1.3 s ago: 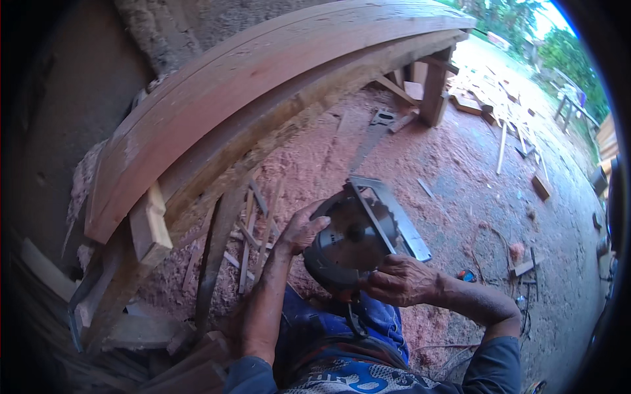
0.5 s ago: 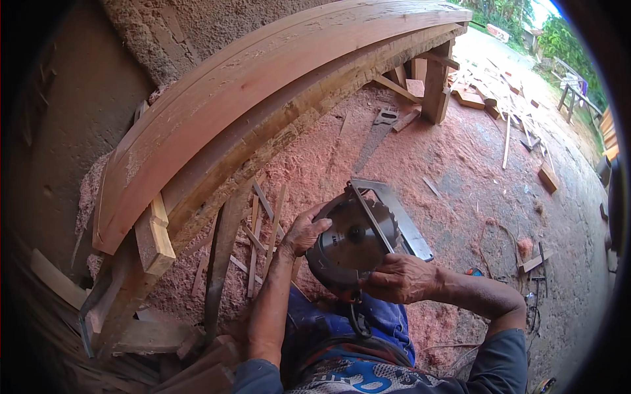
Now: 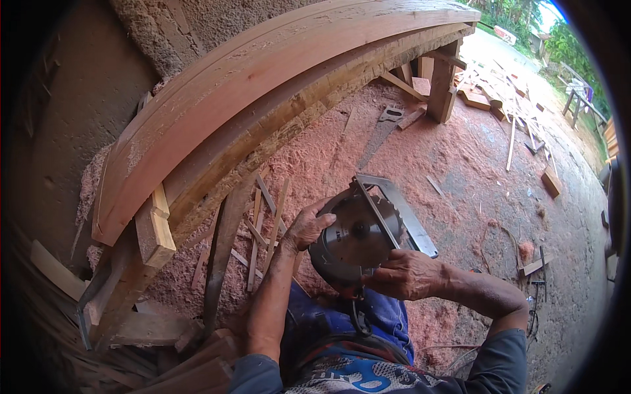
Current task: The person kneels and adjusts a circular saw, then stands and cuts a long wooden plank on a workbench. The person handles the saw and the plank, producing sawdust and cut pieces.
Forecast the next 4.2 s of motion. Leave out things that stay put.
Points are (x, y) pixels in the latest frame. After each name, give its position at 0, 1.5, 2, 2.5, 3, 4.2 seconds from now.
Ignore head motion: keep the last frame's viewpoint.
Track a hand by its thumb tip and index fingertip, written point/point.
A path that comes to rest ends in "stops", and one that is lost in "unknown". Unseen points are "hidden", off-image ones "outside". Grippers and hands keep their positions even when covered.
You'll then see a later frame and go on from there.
circular saw: (362, 236) (367, 236) (376, 227) (374, 224) stops
left hand: (335, 216)/(343, 200) (336, 216)/(337, 201) (349, 209)/(348, 201) stops
right hand: (382, 288)/(371, 283) (384, 292)/(391, 286) (414, 265)/(409, 272) (398, 274)/(408, 273) (411, 263)/(411, 257) (410, 263)/(399, 264)

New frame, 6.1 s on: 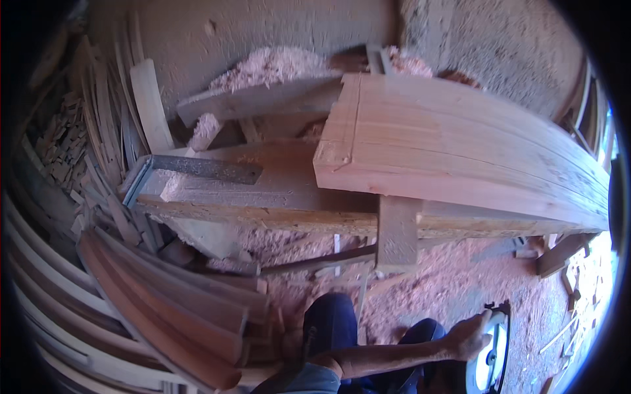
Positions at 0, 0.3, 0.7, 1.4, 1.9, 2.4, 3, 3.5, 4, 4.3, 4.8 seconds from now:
circular saw: (480, 357) (490, 375) (533, 386) hidden (305, 17) (306, 69) (323, 76) (312, 90) (334, 134) (302, 65) (296, 58)
left hand: (486, 337)/(487, 311) (492, 357)/(487, 328) (535, 349)/(531, 320) unknown
right hand: (409, 366)/(419, 350) (421, 387)/(434, 368) outside/(507, 388) unknown

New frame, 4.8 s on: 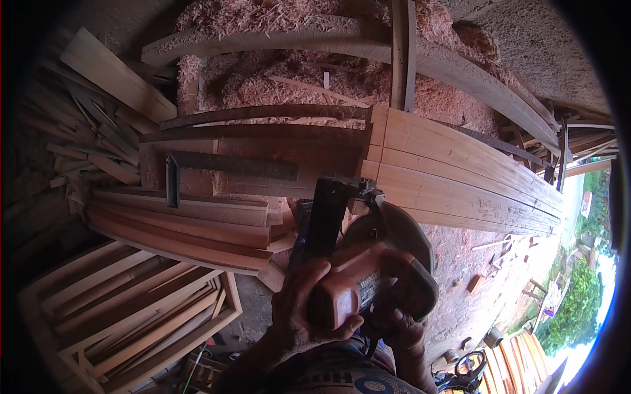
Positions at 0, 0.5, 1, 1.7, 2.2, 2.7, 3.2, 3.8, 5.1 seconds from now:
circular saw: (368, 264) (370, 257) (377, 248) (379, 239) (378, 248) (368, 272) (437, 307) (402, 310) (318, 292)
left hand: (358, 321)/(321, 264) (361, 315)/(324, 256) (365, 309)/(327, 244) (369, 299)/(329, 229) (367, 307)/(327, 242) (354, 321)/(319, 264) (406, 363)/(392, 325) (331, 314)/(325, 310) (345, 318)/(330, 317)
right hand: (398, 313)/(388, 271) (403, 309)/(390, 261) (406, 298)/(396, 250) (411, 293)/(395, 249) (406, 295)/(393, 252) (394, 315)/(388, 266) (442, 349)/(448, 324) (403, 347)/(407, 327) (326, 333)/(299, 326)

